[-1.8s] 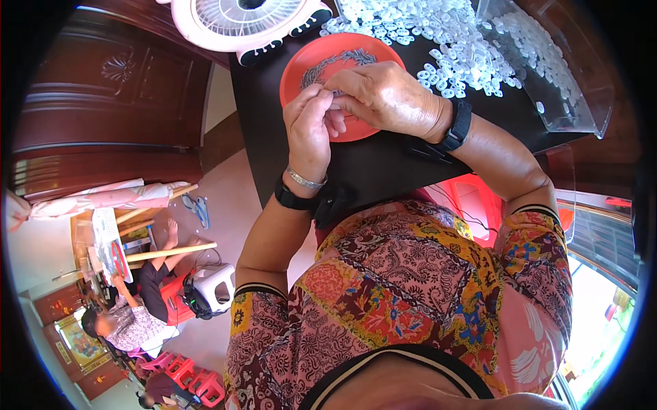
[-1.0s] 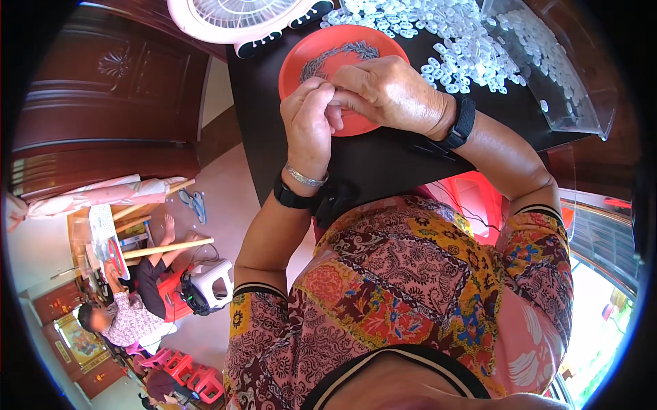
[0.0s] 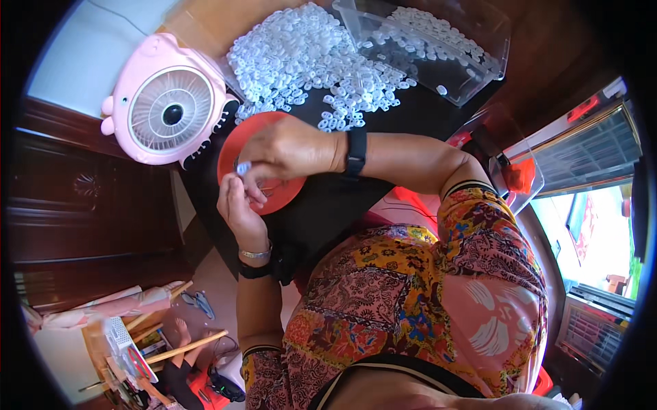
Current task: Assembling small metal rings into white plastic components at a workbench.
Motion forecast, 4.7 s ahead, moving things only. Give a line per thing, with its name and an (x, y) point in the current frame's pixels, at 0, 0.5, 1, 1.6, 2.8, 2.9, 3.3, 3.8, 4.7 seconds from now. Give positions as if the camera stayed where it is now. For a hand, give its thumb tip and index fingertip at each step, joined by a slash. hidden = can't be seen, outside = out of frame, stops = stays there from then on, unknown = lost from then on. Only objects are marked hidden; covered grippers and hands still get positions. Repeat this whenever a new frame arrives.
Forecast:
round red plate of metal pins: (263, 164) (263, 164) (263, 164) (263, 164) (263, 164) (255, 176) (258, 197) (282, 189) (281, 187)
white oval plastic component: (243, 168) (318, 51) (312, 178) (312, 178) hidden hidden hidden hidden hidden
left hand: (236, 178)/(250, 180) (233, 177)/(247, 179) (238, 175)/(251, 179) (225, 174)/(238, 176) (254, 176)/(263, 185) (253, 177)/(262, 187) (250, 201)/(260, 210) (278, 192)/(290, 201) (295, 186)/(310, 194)
right hand: (254, 175)/(249, 159) (306, 49)/(304, 40) (299, 98)/(296, 92) (279, 151)/(271, 148) (330, 103)/(324, 98) (314, 101)/(307, 96) (289, 99)/(268, 102) (340, 90)/(340, 89) (325, 91)/(327, 87)

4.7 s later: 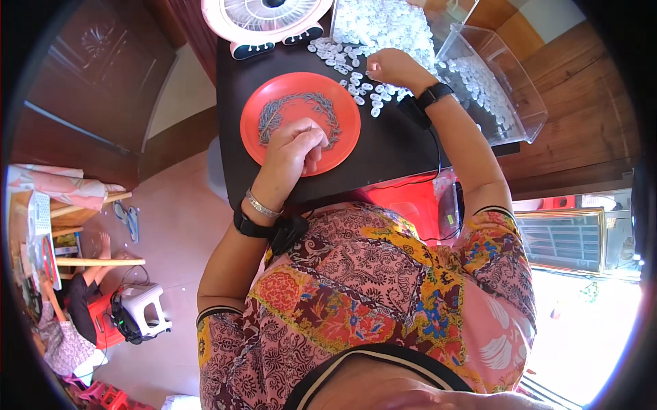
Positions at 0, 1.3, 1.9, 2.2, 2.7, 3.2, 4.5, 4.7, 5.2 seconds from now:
white plastic piece with holes: (375, 68) (272, 135) (254, 130) (252, 137) (256, 141) (259, 139) (251, 137) (257, 136) (263, 134)
left hand: (314, 130)/(323, 145) (267, 135)/(278, 146) (250, 132)/(264, 141) (249, 141)/(261, 147) (251, 142)/(265, 149) (254, 141)/(268, 151) (247, 138)/(260, 148) (251, 137)/(264, 147) (258, 136)/(272, 145)
right hand: (371, 73)/(374, 71) (304, 142)/(305, 135) (325, 131)/(322, 125) (323, 133)/(323, 132) (310, 111)/(312, 109) (296, 111)/(294, 108) (298, 118)/(293, 116) (295, 121)/(289, 117) (311, 112)/(307, 105)

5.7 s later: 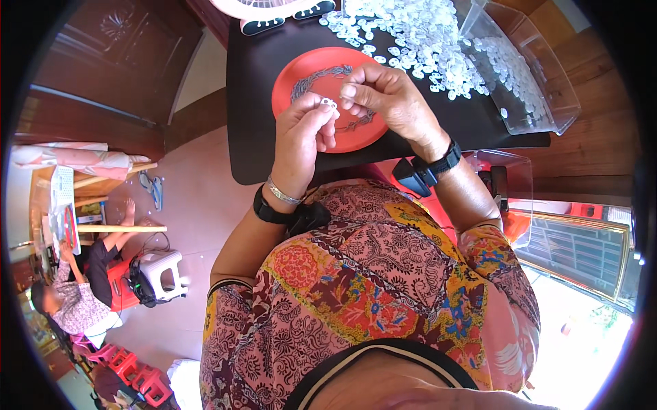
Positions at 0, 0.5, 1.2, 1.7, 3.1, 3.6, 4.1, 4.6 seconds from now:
white plastic piece with holes: (328, 104) (331, 110) (334, 115) (329, 111) (301, 117) (309, 115) stops
small metal pin: (340, 98) (335, 107) (335, 112) hidden hidden hidden hidden hidden
white oval plastic cover: hidden hidden hidden hidden (393, 50) (396, 44) (329, 110) (333, 102)
left hand: (325, 104)/(335, 116) (328, 111)/(335, 124) (330, 116)/(335, 130) (323, 116)/(332, 126) (296, 118)/(307, 130) (304, 117)/(311, 131) (307, 112)/(323, 124) (306, 116)/(318, 129)
right hand: (345, 91)/(340, 94) (339, 100)/(339, 108) (338, 106)/(341, 114) (335, 116)/(340, 110) (395, 52)/(400, 47) (399, 45)/(391, 39) (341, 109)/(326, 96) (343, 101)/(330, 92)

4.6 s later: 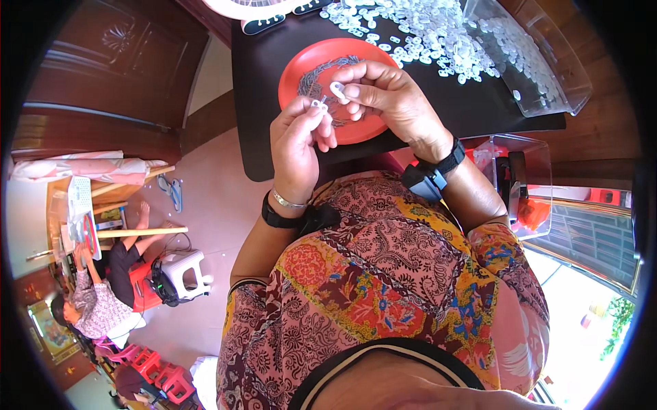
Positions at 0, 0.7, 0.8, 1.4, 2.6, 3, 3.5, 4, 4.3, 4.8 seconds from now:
white plastic piece with holes: (319, 106) (325, 112) (325, 112) (325, 110) (329, 120) (336, 113) (347, 104) hidden hidden hidden
white oval plastic cover: (339, 92) (332, 98) (332, 98) (328, 103) (330, 118) (337, 112) (347, 104) hidden hidden hidden
left hand: (313, 108)/(326, 120) (318, 114)/(324, 130) (318, 114)/(324, 130) (323, 114)/(329, 127) (316, 111)/(336, 114) (316, 118)/(333, 127) (312, 132)/(325, 139) (298, 308)/(314, 276) (261, 272)/(252, 264) (256, 194)/(261, 201)
right hand: (349, 90)/(335, 83) (344, 97)/(334, 90) (344, 98)/(334, 90) (340, 106)/(330, 98) (332, 136)/(325, 108) (336, 136)/(329, 116) (360, 109)/(362, 93) (527, 12)/outside (414, 37)/(414, 27) (395, 31)/(398, 33)

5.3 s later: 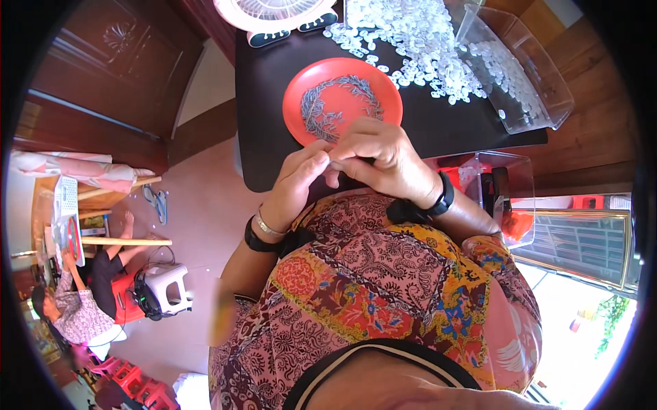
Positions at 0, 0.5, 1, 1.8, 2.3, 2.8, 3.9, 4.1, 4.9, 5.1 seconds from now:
white plastic piece with holes: (334, 162) (318, 161) (305, 160) (309, 159) (318, 149) (336, 134) (332, 114) (333, 114) (338, 128) (340, 131)
small metal pin: hidden hidden hidden hidden (349, 88) (342, 109) (343, 106) (346, 107) (339, 123) (339, 127)
left hand: (322, 153)/(341, 161) (321, 167)/(327, 175) (303, 161)/(309, 170) (306, 161)/(313, 168) (316, 150)/(322, 159) (333, 136)/(335, 139) (327, 113)/(330, 119) (329, 117)/(331, 126) (335, 129)/(335, 139) (338, 132)/(334, 145)
right hand: (341, 163)/(338, 160) (335, 176)/(334, 168) (368, 91)/(368, 86) (359, 86)/(355, 80) (356, 90)/(358, 89) (342, 96)/(345, 109) (352, 102)/(347, 101) (355, 103)/(352, 103) (347, 120)/(349, 122) (344, 126)/(349, 126)

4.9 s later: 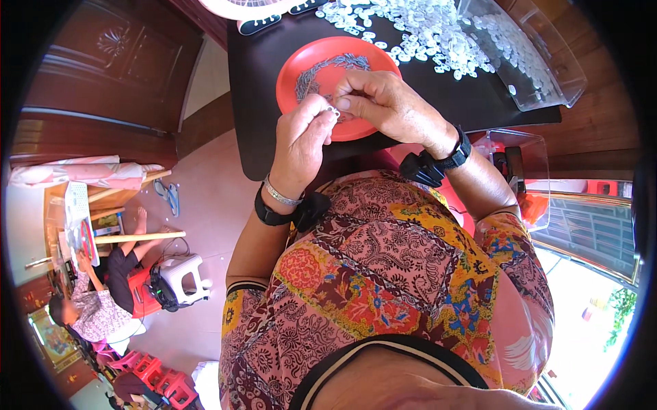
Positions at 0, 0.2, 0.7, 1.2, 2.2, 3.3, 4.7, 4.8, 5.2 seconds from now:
white plastic piece with holes: (334, 112) (335, 115) (325, 116) (331, 118) (327, 120) (317, 125) (324, 122) stops
white oval plastic cover: hidden hidden hidden hidden (404, 41) (330, 110) stops
left hand: (330, 114)/(331, 124) (333, 117)/(331, 130) (321, 117)/(325, 129) (327, 118)/(330, 131) (324, 122)/(328, 132) (310, 124)/(326, 132) (321, 124)/(325, 137) stops
right hand: (342, 103)/(344, 105) (339, 109)/(345, 110) (395, 50)/(393, 47) (405, 55)/(406, 52) (415, 44)/(408, 37) (339, 112)/(320, 98) (336, 114)/(326, 107) unknown

